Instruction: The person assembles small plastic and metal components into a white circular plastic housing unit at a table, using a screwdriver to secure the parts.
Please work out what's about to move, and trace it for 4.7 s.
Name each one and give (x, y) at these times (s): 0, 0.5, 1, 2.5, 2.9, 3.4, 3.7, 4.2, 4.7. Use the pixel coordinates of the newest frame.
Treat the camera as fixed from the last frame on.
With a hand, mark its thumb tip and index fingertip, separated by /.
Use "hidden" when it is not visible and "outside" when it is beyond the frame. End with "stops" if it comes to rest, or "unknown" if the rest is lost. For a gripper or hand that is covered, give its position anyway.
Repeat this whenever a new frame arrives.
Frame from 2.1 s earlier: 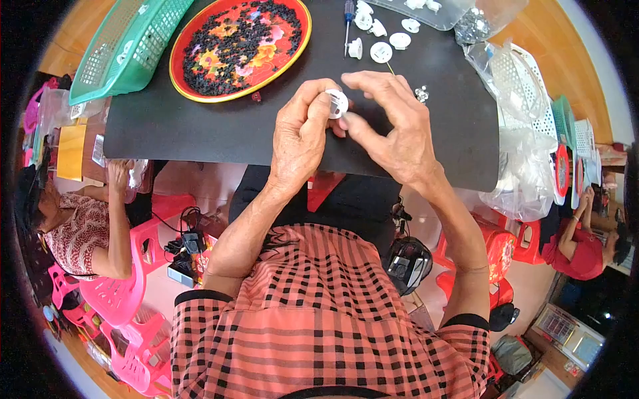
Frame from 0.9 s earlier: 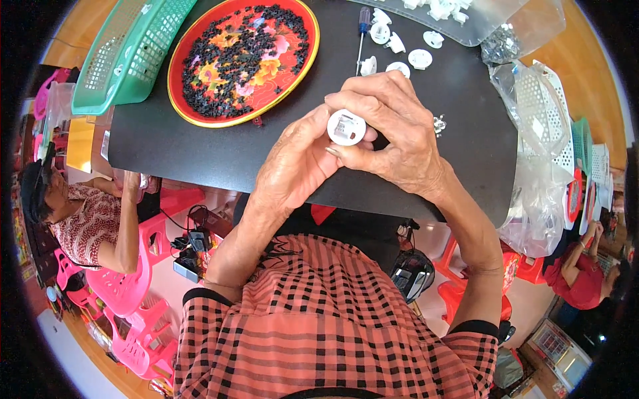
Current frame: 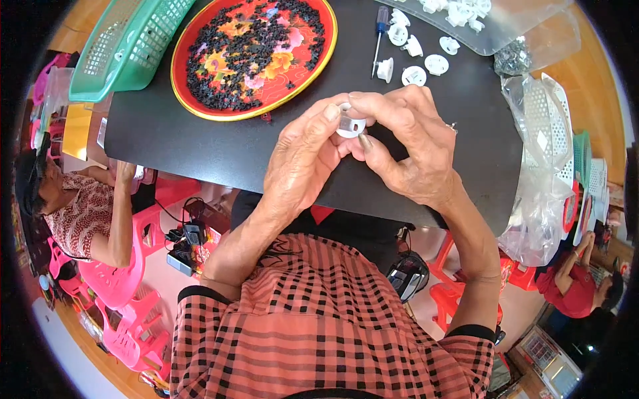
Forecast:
left hand: (326, 108)/(360, 101) (320, 105)/(353, 99) (321, 105)/(351, 96) (334, 111)/(355, 104) (340, 115)/(351, 101) (342, 117)/(351, 108) (331, 109)/(355, 103) (338, 114)/(352, 111) (342, 108)/(361, 107)
right hand: (365, 134)/(358, 99) (360, 135)/(351, 108) (360, 140)/(350, 107) (360, 134)/(368, 101) (364, 132)/(365, 112) (367, 131)/(369, 116) (367, 137)/(366, 117) (367, 133)/(366, 121) (373, 131)/(371, 113)

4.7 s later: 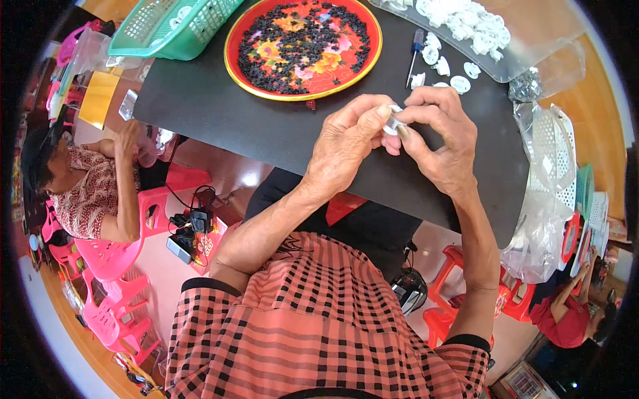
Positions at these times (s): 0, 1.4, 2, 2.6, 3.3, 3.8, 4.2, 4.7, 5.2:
white circular plastic housing: (393, 120) (407, 126) (402, 139) (414, 146) (415, 149) (413, 146) (415, 149) (414, 148) (406, 144)
left hand: (383, 106)/(396, 109) (393, 117)/(412, 118) (395, 131)/(407, 138) (412, 151)/(418, 148) (413, 155)/(418, 148) (413, 154)/(415, 149) (413, 159)/(418, 150) (412, 154)/(419, 148) (399, 139)/(411, 141)
right hand: (404, 131)/(407, 114) (405, 140)/(412, 106) (333, 71)/(326, 60) (301, 84)/(300, 77) (304, 75)/(308, 70) (305, 72)/(303, 66) (300, 79)/(305, 72) (301, 78)/(306, 69) (328, 65)/(330, 64)

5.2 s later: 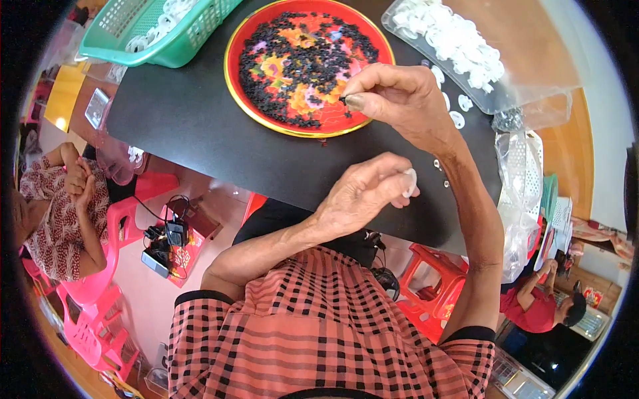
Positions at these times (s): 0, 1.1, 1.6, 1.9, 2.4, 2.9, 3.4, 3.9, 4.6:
white circular plastic housing: (409, 183) (398, 197) (398, 198) (398, 199) (398, 201) (398, 202) (398, 197) (394, 193) (383, 168)
small black plastic part: (342, 99) (380, 128) (376, 131) (377, 132) (378, 134) (375, 143) (384, 140) (393, 136) (399, 138)
left hand: (406, 180)/(412, 178) (398, 208)/(403, 192) (397, 210)/(402, 194) (396, 210)/(405, 194) (395, 211)/(403, 195) (394, 213)/(403, 196) (397, 207)/(399, 195) (390, 189)/(397, 185) (374, 158)/(388, 155)
right hand: (349, 103)/(349, 100) (390, 132)/(389, 125) (387, 138)/(385, 127) (386, 137)/(382, 127) (389, 142)/(389, 131) (386, 147)/(389, 140) (389, 142)/(385, 131) (400, 142)/(397, 133) (406, 139)/(408, 131)

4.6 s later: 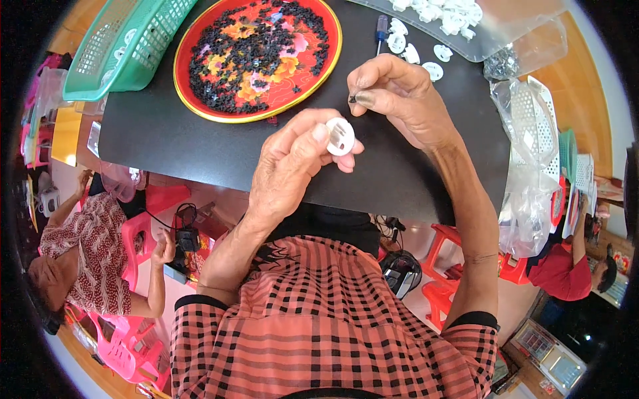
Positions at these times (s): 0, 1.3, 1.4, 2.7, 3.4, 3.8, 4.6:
white circular plastic housing: (339, 137) (335, 112) (335, 112) (336, 109) (334, 109) (332, 113) (335, 116)
small black plastic part: (352, 100) (338, 102) (338, 102) (339, 101) hidden hidden (336, 111)
left hand: (321, 127)/(347, 122) (309, 106)/(336, 92) (309, 105)/(335, 93) (318, 108)/(335, 93) (318, 112)/(336, 92) (311, 110)/(339, 97) (312, 108)/(337, 95)
right hand: (362, 100)/(361, 90) (350, 106)/(350, 95) (351, 106)/(350, 95) (348, 107)/(347, 98) (346, 105)/(340, 96) (350, 112)/(338, 98) (341, 126)/(340, 102)

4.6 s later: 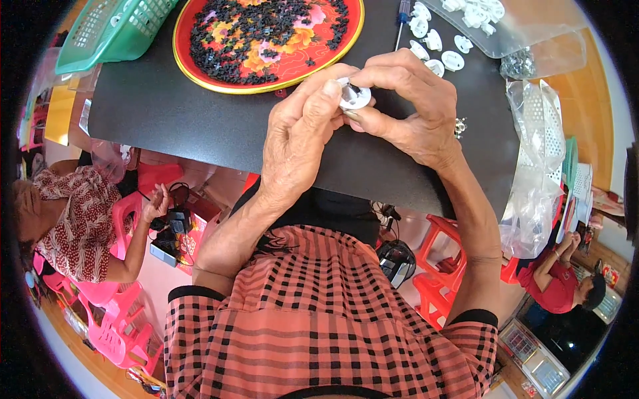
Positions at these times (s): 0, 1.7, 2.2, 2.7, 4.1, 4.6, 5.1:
white circular plastic housing: (352, 94) (357, 104) (343, 91) (346, 94) (362, 95) (373, 96) (385, 56)
small black plastic part: (354, 89) (362, 103) (347, 88) (350, 91) (364, 91) hidden hidden
left hand: (329, 83)/(356, 72) (345, 91)/(364, 89) (318, 81)/(348, 72) (326, 84)/(353, 74) (350, 82)/(359, 68) (370, 88)/(360, 61) (345, 67)/(357, 61)
right hand: (357, 106)/(361, 79) (361, 117)/(373, 98) (358, 107)/(359, 89) (374, 93)/(369, 75) (365, 112)/(357, 71) (364, 107)/(356, 75) (378, 69)/(379, 49)

